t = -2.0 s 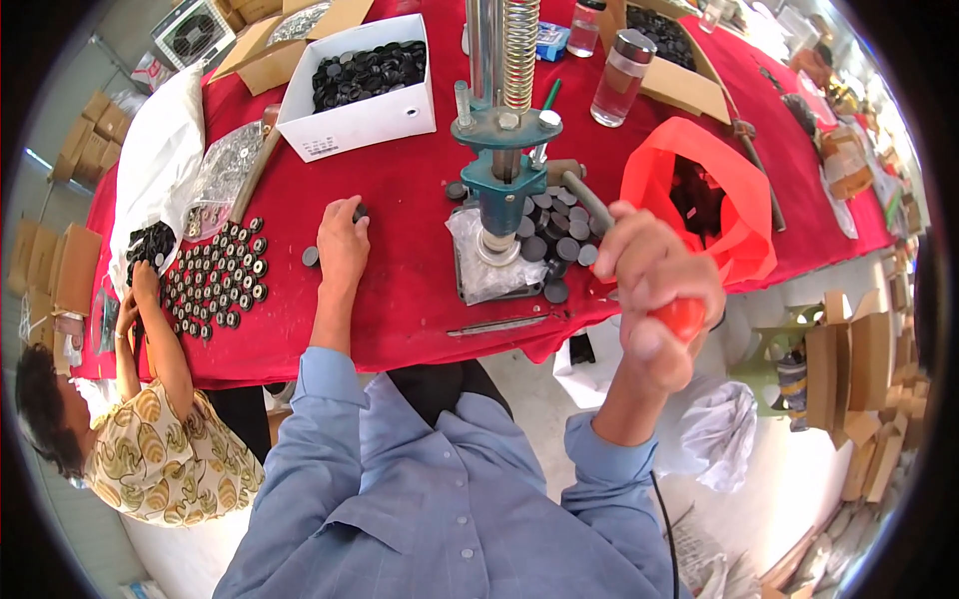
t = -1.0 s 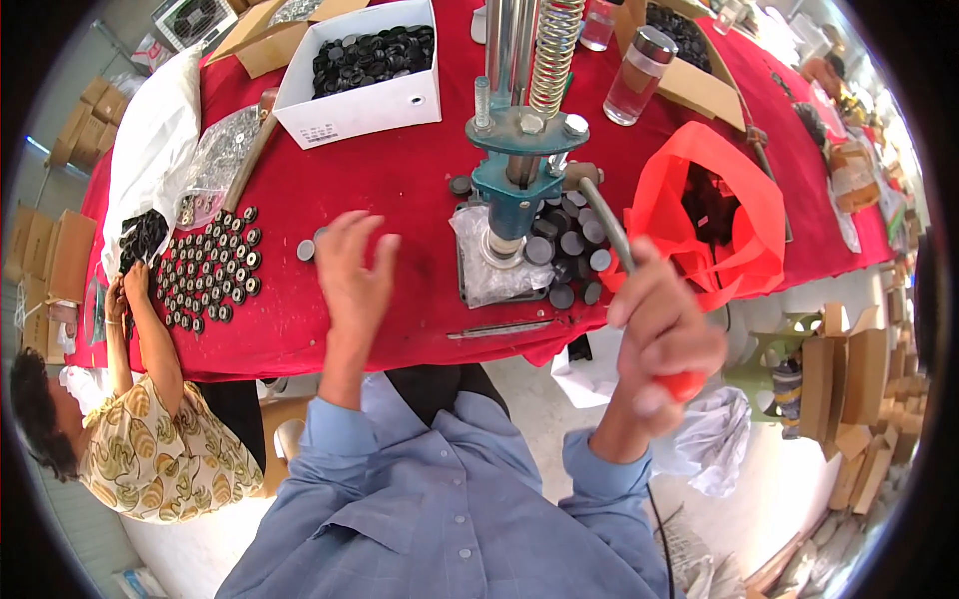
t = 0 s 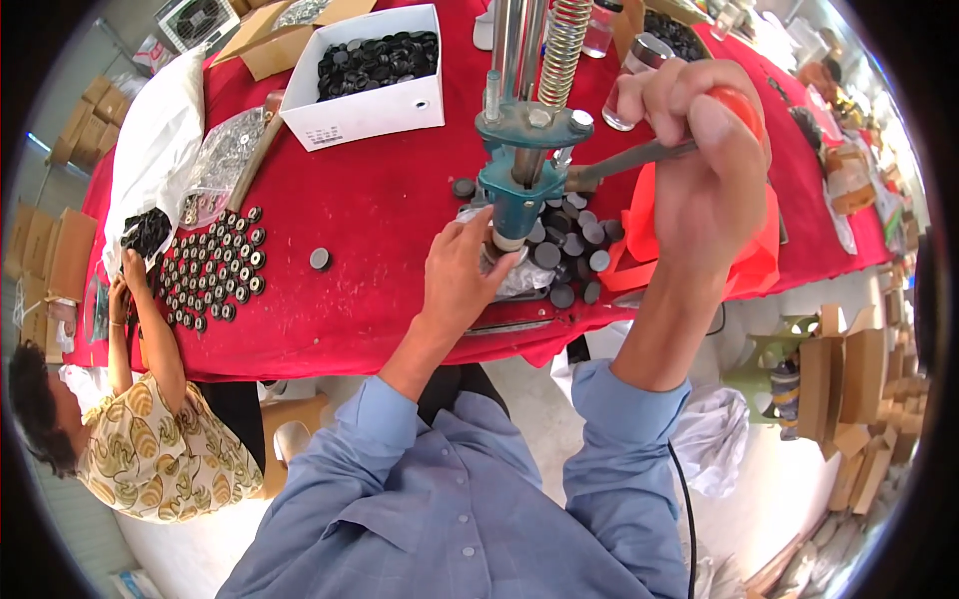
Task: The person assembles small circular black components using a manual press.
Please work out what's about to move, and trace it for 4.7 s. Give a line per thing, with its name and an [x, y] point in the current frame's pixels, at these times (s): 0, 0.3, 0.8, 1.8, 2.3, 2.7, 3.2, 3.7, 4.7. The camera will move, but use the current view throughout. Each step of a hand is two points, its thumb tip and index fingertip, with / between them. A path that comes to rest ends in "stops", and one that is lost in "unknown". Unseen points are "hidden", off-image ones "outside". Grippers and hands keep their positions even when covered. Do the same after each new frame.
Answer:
metal press lever with red knob: [644, 154] [615, 229] [620, 197] [613, 244] [634, 205] [626, 244] [620, 164] [612, 126] [612, 126]
open white woven sack: [584, 352] [584, 352] [584, 352] [584, 352] [584, 352] [584, 352] [584, 352] [584, 352] [604, 360]
black round disc: [321, 259] [321, 259] [378, 261] [447, 254] [492, 251] [499, 260] [509, 271] [567, 309] hidden
left hand: [509, 260]/[488, 210] [413, 252]/[399, 230] [395, 267]/[375, 237] [499, 267]/[477, 215] [513, 260]/[481, 208] [514, 262]/[483, 210] [505, 278]/[483, 239] [524, 315]/[527, 296] [559, 310]/[575, 285]
right hand: [704, 119]/[676, 96] [648, 379]/[661, 329] [697, 259]/[696, 213] [623, 402]/[641, 357] [674, 270]/[684, 221] [634, 377]/[650, 336] [641, 139]/[640, 112] [586, 364]/[591, 350] [527, 383]/[525, 381]

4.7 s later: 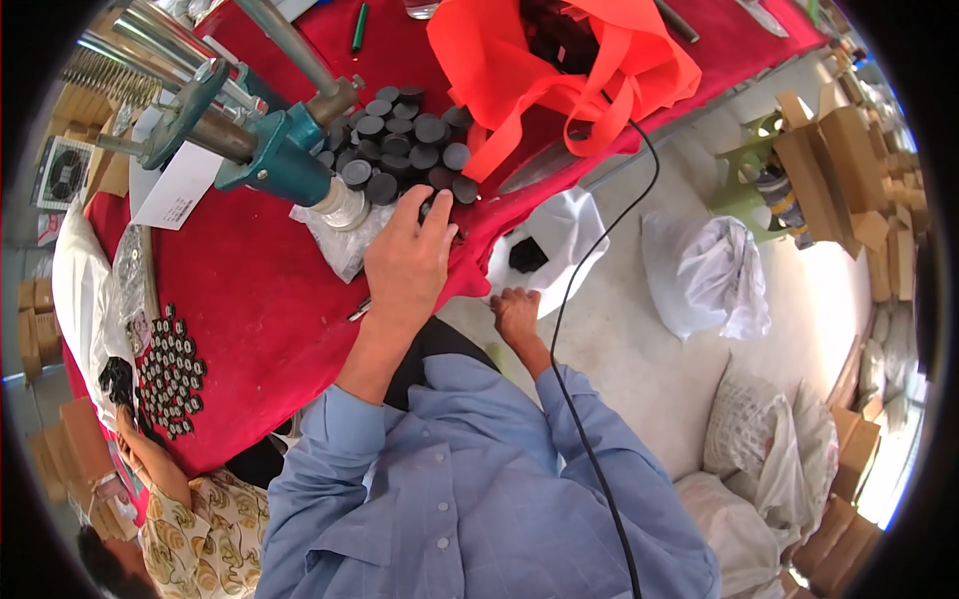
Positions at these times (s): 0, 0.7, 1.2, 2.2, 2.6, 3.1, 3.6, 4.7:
red fabric tote bag: [557, 60] [557, 60] [557, 60] [631, 14] [623, 24] stops
bunch of black discs: [427, 157] [427, 157] [427, 157] [427, 157] [427, 157] [429, 155] [444, 149] [536, 147]
left hand: [448, 232]/[445, 197] [452, 264]/[439, 227] [505, 321]/[507, 302] [441, 250]/[438, 220] [458, 243]/[451, 206] [458, 223]/[413, 170] [469, 204]/[417, 147] [515, 165]/[527, 127]
right hand: [497, 308]/[495, 306] [577, 316]/[574, 307] [478, 162]/[461, 104] [659, 96]/[647, 73] [626, 294]/[619, 280] [437, 174]/[420, 112] [449, 159]/[418, 121] [544, 157]/[537, 123]

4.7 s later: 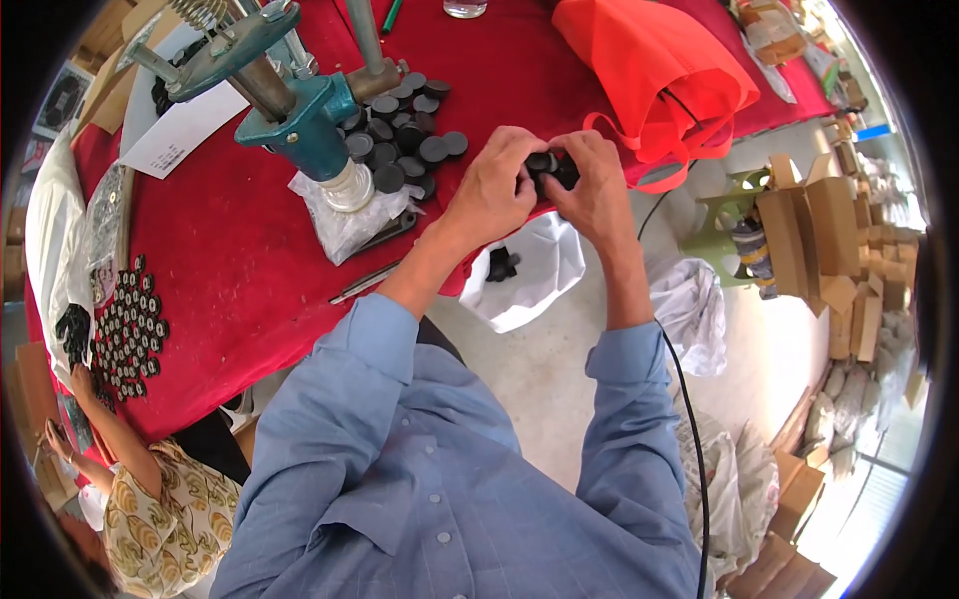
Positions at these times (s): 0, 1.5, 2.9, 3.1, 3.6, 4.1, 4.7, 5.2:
bunch of black discs: [550, 168] [573, 165] hidden hidden hidden hidden hidden hidden
bunch of black discs: [394, 147] [382, 140] [534, 159] [523, 174] [539, 178] [537, 177] [565, 193] hidden
left hand: [525, 180]/[546, 148] [562, 235]/[573, 190] [429, 211]/[438, 174] [433, 192]/[439, 172] [430, 192]/[436, 168] [497, 190]/[499, 152] [544, 225]/[558, 183] [486, 271]/[485, 254]
right hand: [554, 178]/[556, 145] [373, 173]/[362, 143] [522, 145]/[532, 122] [505, 157]/[510, 127] [539, 188]/[541, 171] [563, 171]/[574, 142] [564, 217]/[568, 178] [427, 107]/[427, 62]

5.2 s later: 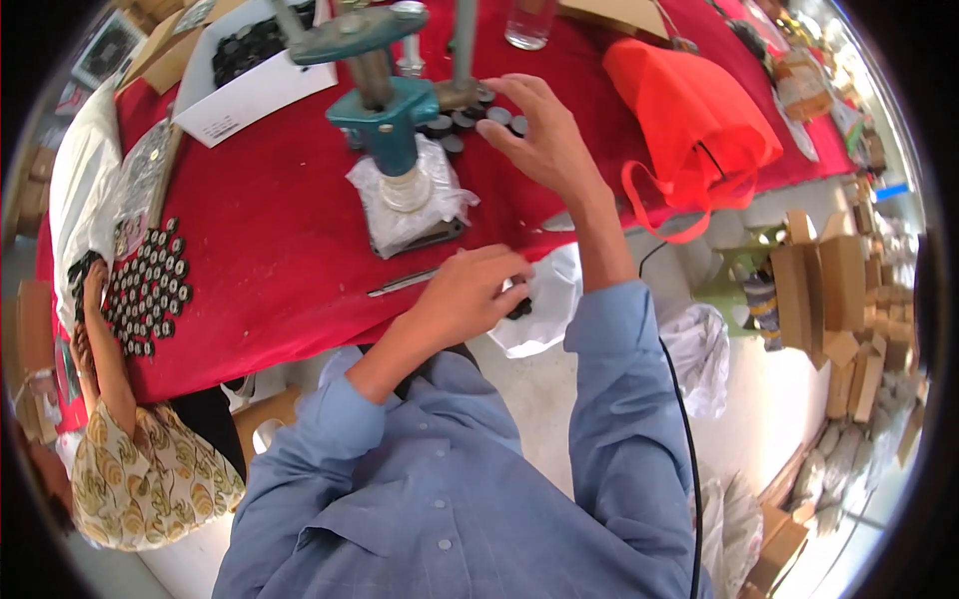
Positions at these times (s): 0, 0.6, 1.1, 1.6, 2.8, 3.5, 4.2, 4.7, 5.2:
black round disc: hidden [356, 154] [319, 177] [329, 250] hidden hidden hidden hidden hidden
bunch of black discs: [477, 117] [477, 117] [477, 117] [477, 117] [520, 145] [550, 190] [584, 218] [574, 211] hidden
left hand: [519, 289]/[520, 272] [366, 160]/[369, 136] [325, 178]/[324, 161] [311, 227]/[336, 219] [478, 223]/[497, 186] [549, 215]/[539, 143] [586, 254]/[594, 188] [577, 183]/[581, 161] [603, 215]/[610, 216]
right hand: [486, 128]/[491, 86] [437, 131]/[430, 109] [429, 116]/[427, 87] [404, 126]/[401, 99] [534, 126]/[543, 90] [561, 174]/[555, 152] [609, 198]/[609, 193] [584, 171]/[580, 151] [628, 239]/[621, 224]

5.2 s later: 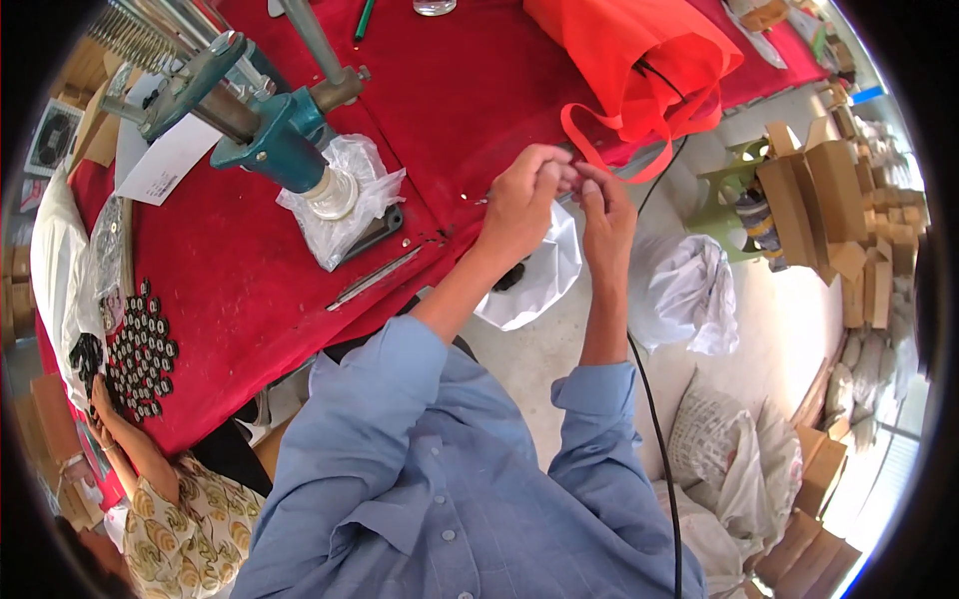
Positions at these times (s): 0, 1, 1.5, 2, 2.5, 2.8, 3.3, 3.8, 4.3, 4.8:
open white woven sack: [533, 277] [527, 266] [522, 267] [544, 244] [536, 257] [556, 244] [539, 255] [524, 256] [544, 258] [547, 253]
left hand: [550, 164]/[560, 163] [378, 342]/[380, 331] [470, 315]/[458, 304] [474, 264]/[478, 283] [473, 258]/[468, 264] [480, 254]/[475, 247] [460, 273]/[449, 260] [462, 288]/[452, 279] [467, 303]/[461, 307] [470, 306]/[479, 281]
right hand: [587, 183]/[577, 169] [523, 317]/[555, 310] [541, 304]/[541, 313] [571, 275]/[568, 292] [564, 296]/[555, 308] [588, 271]/[580, 284] [550, 288]/[545, 300] [531, 268]/[533, 273] [479, 217]/[481, 209] [495, 214]/[497, 205]

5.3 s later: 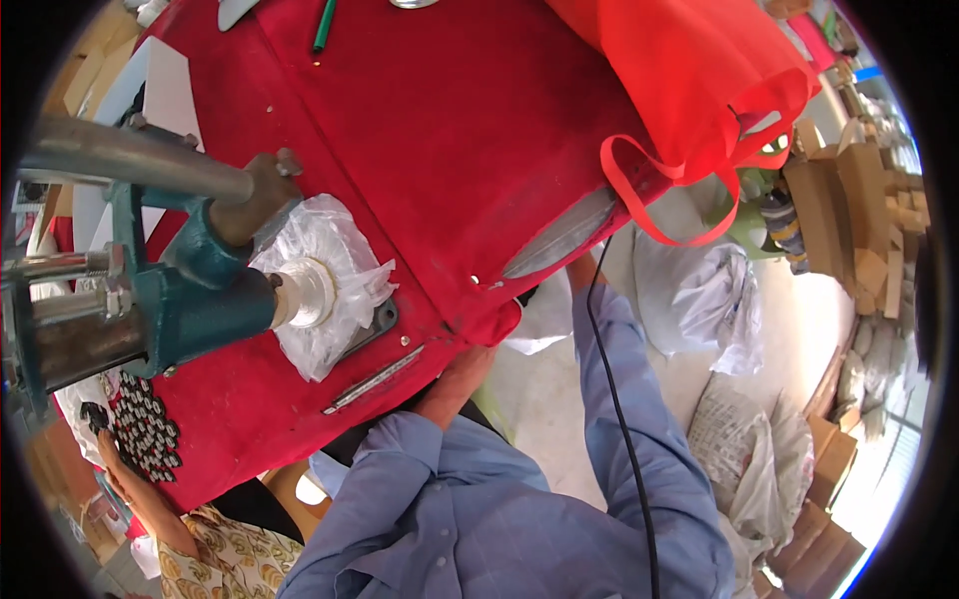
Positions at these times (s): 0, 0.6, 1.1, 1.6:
open white woven sack: [542, 311] [532, 335] stops
left hand: [491, 335]/[498, 319] [496, 382]/[499, 366] [310, 431]/[282, 404] [388, 474]/[374, 451]
right hand: [567, 228]/[566, 215] [518, 351]/[507, 349] [361, 373]/[334, 377] [225, 316]/[201, 269]

